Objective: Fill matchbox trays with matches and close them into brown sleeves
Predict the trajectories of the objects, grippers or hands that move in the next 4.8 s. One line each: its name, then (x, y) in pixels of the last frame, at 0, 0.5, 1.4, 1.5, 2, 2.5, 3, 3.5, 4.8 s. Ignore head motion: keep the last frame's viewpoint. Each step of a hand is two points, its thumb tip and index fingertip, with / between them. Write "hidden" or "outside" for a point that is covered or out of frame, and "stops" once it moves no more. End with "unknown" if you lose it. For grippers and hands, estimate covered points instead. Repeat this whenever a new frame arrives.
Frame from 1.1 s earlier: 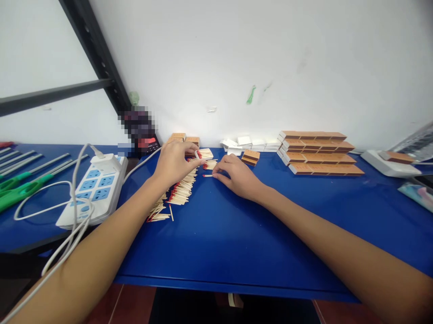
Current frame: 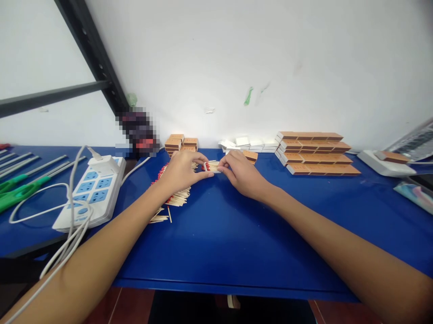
brown matchbox sleeve: (251, 156) (251, 156) (251, 156) (251, 156) (251, 156) (250, 156) (249, 156) (246, 156) (231, 160)
left hand: (214, 175)/(209, 164) (209, 167)/(203, 160) (216, 174)/(210, 165) (216, 175)/(210, 166) (217, 175)/(212, 166) (215, 174)/(210, 165) (215, 172)/(210, 165) (214, 170)/(209, 164) (215, 168)/(209, 162)
right hand: (221, 167)/(221, 171) (226, 174)/(227, 178) (220, 172)/(217, 172) (220, 172)/(215, 169) (220, 172)/(216, 172) (235, 152)/(232, 150) (245, 156)/(251, 155) (247, 161)/(248, 154) (232, 164)/(231, 156)

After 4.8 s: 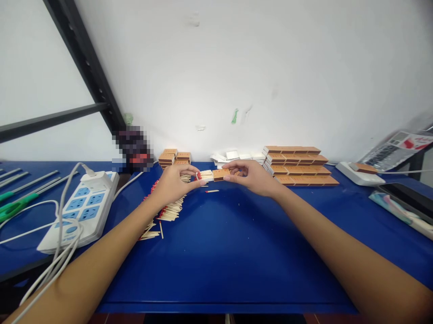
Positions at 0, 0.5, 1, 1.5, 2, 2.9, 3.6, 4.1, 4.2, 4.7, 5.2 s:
brown matchbox sleeve: (221, 175) (220, 172) (221, 171) (221, 171) (219, 172) (231, 168) (301, 156) (295, 163) (294, 163) (284, 165) (279, 165)
left hand: (207, 182)/(201, 176) (206, 180)/(199, 174) (204, 179)/(197, 171) (208, 182)/(200, 172) (206, 185)/(200, 172) (215, 193)/(209, 173) (207, 178)/(203, 177) (205, 181)/(203, 181) stops
right hand: (223, 178)/(222, 170) (221, 173)/(221, 166) (222, 175)/(223, 166) (222, 174)/(222, 164) (222, 176)/(222, 165) (235, 171)/(229, 159) (303, 161)/(303, 154) (284, 170)/(287, 166) (282, 169)/(286, 166) (276, 168)/(285, 162) (269, 172)/(283, 163)

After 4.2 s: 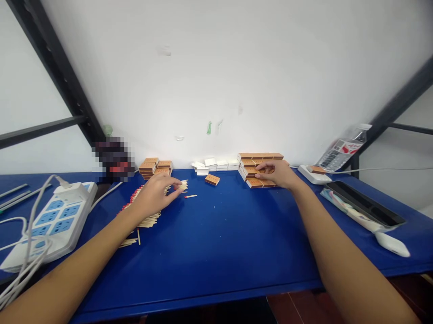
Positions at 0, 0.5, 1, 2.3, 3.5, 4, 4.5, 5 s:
brown matchbox sleeve: (260, 169) (253, 171) (250, 171) (247, 175) stops
white matchbox tray: hidden hidden (202, 172) (188, 188) (185, 201) (174, 181) (173, 181) (181, 192)
few red-tipped matches: hidden hidden hidden hidden hidden (182, 193) (184, 195) (196, 198)
left hand: (182, 189)/(182, 189) (182, 190)/(182, 190) (182, 192)/(182, 189) (188, 197)/(185, 180) (183, 206)/(179, 199) (173, 188)/(169, 183) (172, 186)/(168, 180) (179, 198)/(176, 189)
right hand: (252, 175)/(257, 171) (247, 174)/(255, 168) (243, 178)/(253, 169) (194, 182)/(194, 185) (191, 194)/(194, 195) (191, 188)/(191, 189) (189, 194)/(192, 196) (200, 196)/(204, 198)

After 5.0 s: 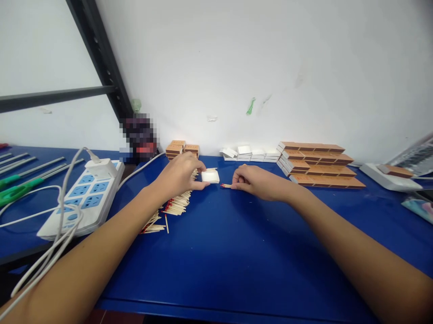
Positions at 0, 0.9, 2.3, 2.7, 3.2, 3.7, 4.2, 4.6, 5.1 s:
white matchbox tray: (210, 177) (211, 181) (213, 175) (208, 171) (209, 174) (216, 180) (204, 162) (201, 161) (216, 178)
few red-tipped matches: (227, 186) (232, 186) (232, 185) (232, 189) (229, 187) (219, 178) hidden hidden hidden
bunch of red-tipped matches: (212, 170) (212, 170) (212, 170) (212, 170) (212, 170) (212, 170) (212, 170) (210, 175) (240, 185)
left hand: (207, 184)/(204, 174) (207, 187)/(204, 177) (209, 182)/(206, 173) (205, 177)/(201, 171) (206, 181)/(202, 172) (212, 187)/(209, 177) (204, 168)/(198, 163) (201, 166)/(195, 161) (214, 185)/(208, 177)
right hand: (232, 185)/(236, 188) (234, 187)/(242, 188) (228, 180)/(236, 181) (240, 189)/(240, 192) (228, 187)/(237, 191) (226, 177)/(228, 180) (218, 174)/(217, 170) (208, 176)/(207, 176) (237, 185)/(237, 187)

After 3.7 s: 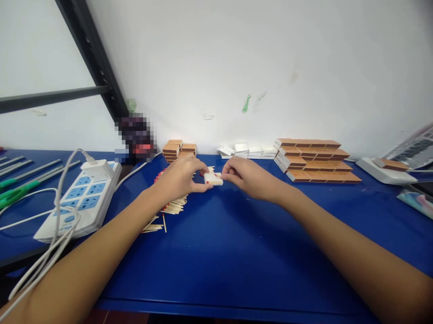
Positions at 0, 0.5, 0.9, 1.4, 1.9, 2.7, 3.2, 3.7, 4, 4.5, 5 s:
white matchbox tray: (213, 179) (201, 161) (198, 160) (213, 177) (223, 188) (221, 186) (223, 187) stops
bunch of red-tipped matches: (208, 170) (208, 170) (207, 174) (237, 183) (242, 183) stops
left hand: (209, 186)/(206, 176) (201, 168)/(195, 163) (198, 165)/(192, 160) (211, 184)/(205, 176) (220, 196)/(217, 187) (218, 193)/(215, 182) (220, 194)/(217, 184) (221, 197)/(219, 186) (222, 199)/(220, 189) (223, 200)/(220, 190) (220, 197)/(218, 187)
right hand: (223, 176)/(225, 178) (215, 173)/(214, 169) (206, 175)/(204, 175) (234, 183)/(234, 185) (237, 184)/(236, 185) (239, 192)/(243, 195) (239, 176)/(243, 180) (232, 195)/(235, 194) (232, 192)/(234, 195) (231, 193)/(236, 196) (233, 194)/(238, 195)

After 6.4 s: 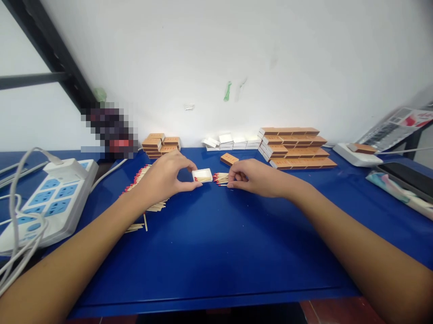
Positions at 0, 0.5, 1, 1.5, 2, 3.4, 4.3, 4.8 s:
white matchbox tray: (202, 176) (203, 177) (204, 179) (209, 182) (202, 176) (202, 176) (209, 182) (204, 175)
left hand: (201, 183)/(196, 174) (201, 185)/(196, 175) (201, 187)/(197, 178) (205, 190)/(202, 180) (200, 183)/(195, 173) (200, 183)/(194, 174) (206, 189)/(203, 181) (202, 183)/(197, 172)
right hand: (229, 185)/(234, 188) (227, 185)/(228, 185) (224, 179)/(229, 183) (224, 173)/(224, 176) (227, 183)/(229, 183) (225, 181)/(227, 184) (223, 173)/(222, 175) (225, 175)/(226, 178)

